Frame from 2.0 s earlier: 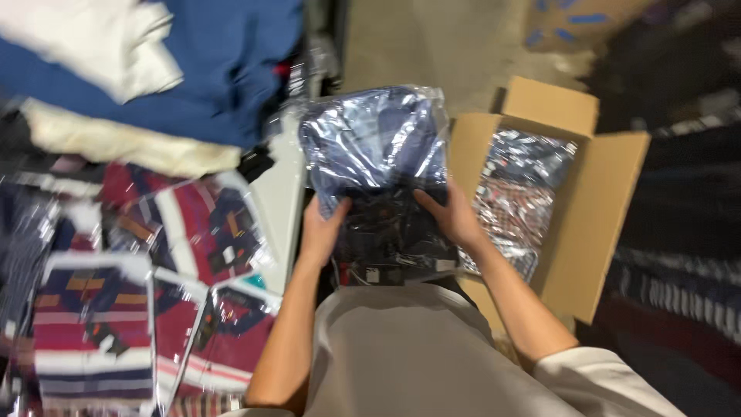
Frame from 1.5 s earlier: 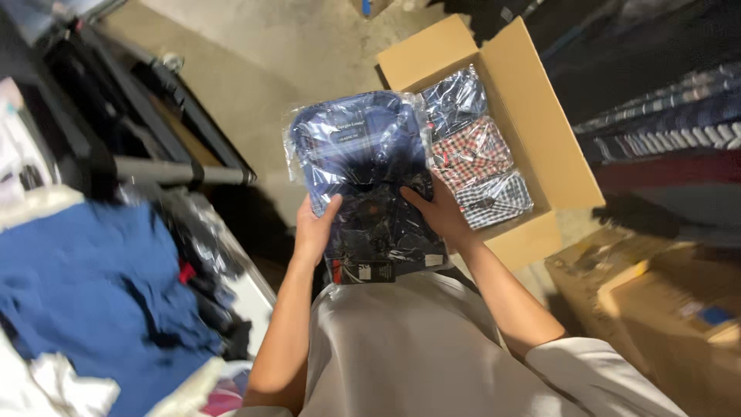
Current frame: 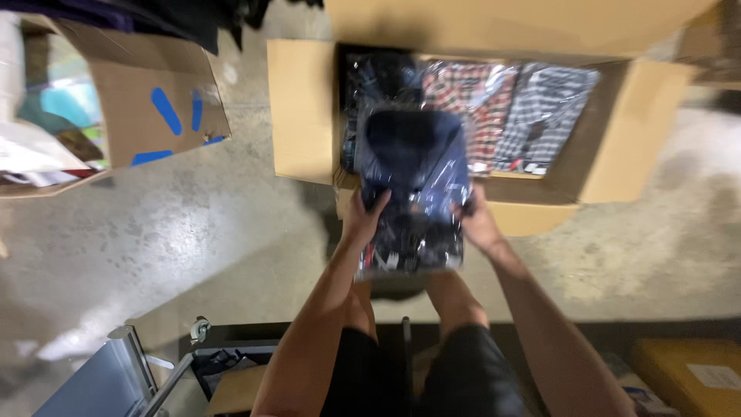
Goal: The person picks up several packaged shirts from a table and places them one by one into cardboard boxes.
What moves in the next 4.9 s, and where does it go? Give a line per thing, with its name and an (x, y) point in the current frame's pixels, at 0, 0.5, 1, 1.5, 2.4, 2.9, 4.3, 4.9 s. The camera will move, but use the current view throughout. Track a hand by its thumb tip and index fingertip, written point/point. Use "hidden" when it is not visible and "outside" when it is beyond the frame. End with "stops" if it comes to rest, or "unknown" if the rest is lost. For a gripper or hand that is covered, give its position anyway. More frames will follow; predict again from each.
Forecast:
navy shirt in clear plastic: (411, 191) (385, 107) (379, 120) (382, 113) stops
left hand: (393, 189)/(377, 184) (357, 127)/(351, 110) (353, 148)/(343, 127) (355, 217)/(359, 207) outside/(531, 408) outside outside outside
right hand: (446, 202)/(456, 188) (404, 129)/(416, 114) (398, 147)/(417, 128) (402, 223)/(420, 213) outside outside outside outside

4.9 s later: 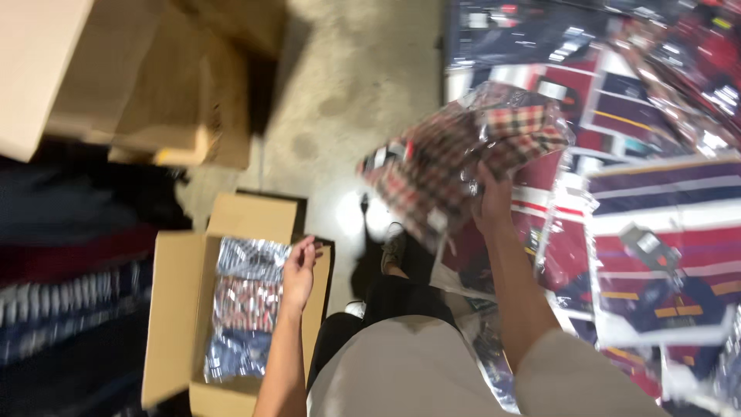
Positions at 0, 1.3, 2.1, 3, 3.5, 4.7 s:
red and beige plaid shirt in plastic: (463, 162) outside (232, 357) (257, 312) (240, 306) (240, 306)
left hand: (311, 246)/(313, 235) outside (240, 366)/(246, 368) (258, 331)/(259, 329) (265, 353)/(269, 348) (266, 340)/(275, 329)
right hand: (474, 159)/(479, 158) (238, 385)/(255, 383) (239, 328)/(243, 322) (265, 288)/(264, 282) (286, 301)/(287, 302) (386, 329)/(386, 317)

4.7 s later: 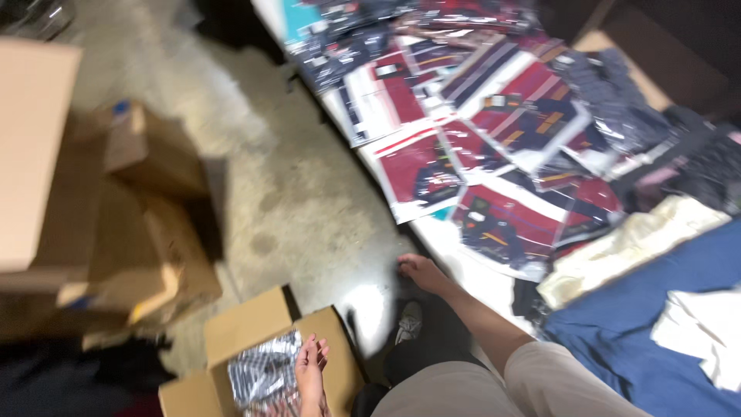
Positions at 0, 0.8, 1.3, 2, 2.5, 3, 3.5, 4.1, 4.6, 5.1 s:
blue plaid shirt in plastic: (614, 104) (614, 104) (614, 104) (616, 97) (568, 155) (500, 249) (408, 255) (303, 382) (242, 404) (256, 389)
left hand: (311, 343)/(314, 335) (438, 190)/(439, 181) (470, 155)/(468, 156) (473, 153)/(474, 152) (460, 119)/(474, 125) (480, 194)/(462, 195) (370, 259)/(367, 251) outside outside outside
right hand: (401, 266)/(397, 261) (568, 180)/(564, 174) (621, 164)/(631, 176) (636, 138)/(636, 144) (663, 189)/(653, 184) (588, 221)/(573, 206) (437, 234)/(438, 231) (315, 354)/(308, 333) (253, 360)/(249, 350) (253, 359)/(249, 359)

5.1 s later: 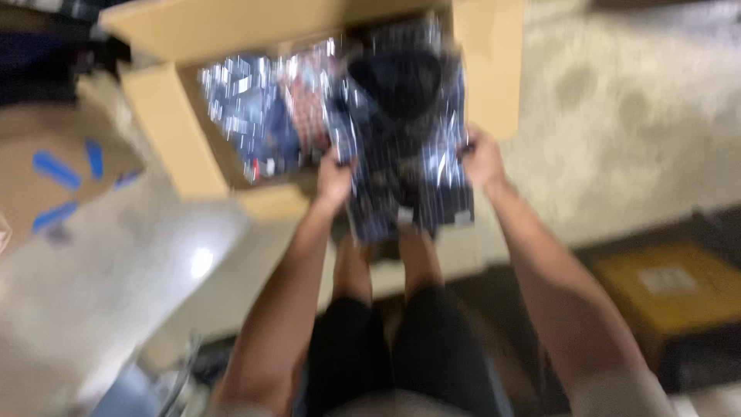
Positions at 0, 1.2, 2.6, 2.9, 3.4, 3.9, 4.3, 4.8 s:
blue plaid shirt in plastic: (403, 139) (404, 80) stops
left hand: (357, 154)/(350, 149) (370, 118)/(368, 110) unknown
right hand: (450, 146)/(450, 135) (429, 137)/(430, 127) outside/(541, 416) outside outside outside outside outside

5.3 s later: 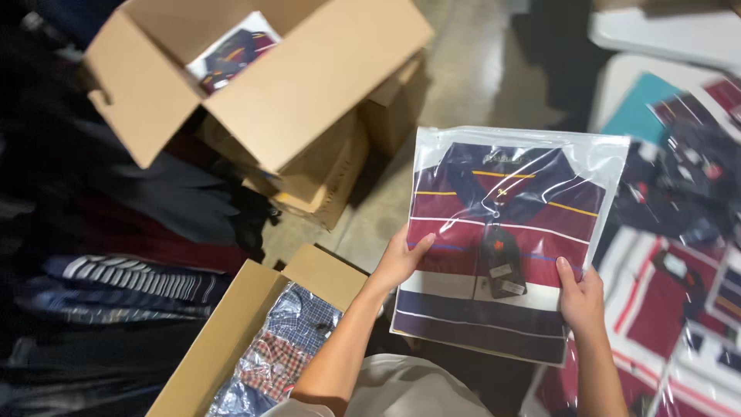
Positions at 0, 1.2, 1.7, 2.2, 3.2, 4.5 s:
packaged striped polo with yellow pinstripes: (504, 243) outside outside (252, 72) stops
left hand: (439, 233)/(435, 230) outside (195, 34)/(177, 31) (229, 27)/(214, 23) (283, 38)/(279, 36) (569, 229)/(567, 234)
right hand: (560, 264)/(558, 267) outside outside (266, 54)/(262, 50) outside (674, 320)/(670, 320)

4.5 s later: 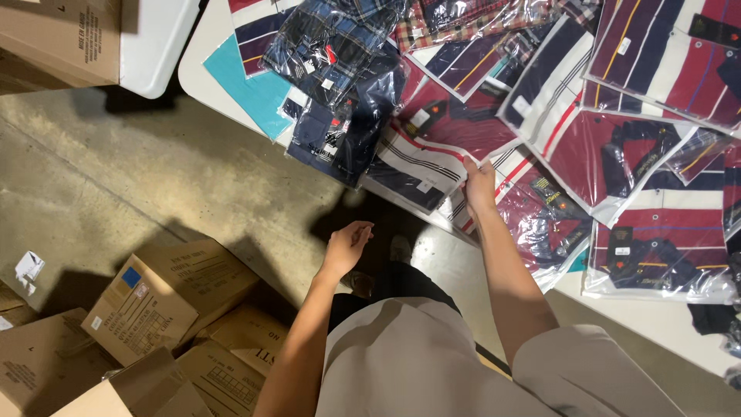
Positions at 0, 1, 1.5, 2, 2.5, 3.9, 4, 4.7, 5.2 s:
packaged burgundy polo with white band: (446, 141) (63, 382) outside outside outside hidden hidden hidden hidden
turquoise polo in clear plastic: hidden hidden hidden hidden hidden (427, 142) (427, 142) (437, 128) (407, 123)
left hand: (367, 228)/(371, 225) (146, 370)/(140, 375) outside outside outside outside outside (253, 318)/(256, 302) (258, 245)/(264, 233)
right hand: (467, 156)/(466, 155) (227, 232)/(230, 226) outside outside outside (427, 208)/(431, 206) (434, 203)/(432, 196) (445, 139)/(441, 143) (418, 94)/(426, 102)

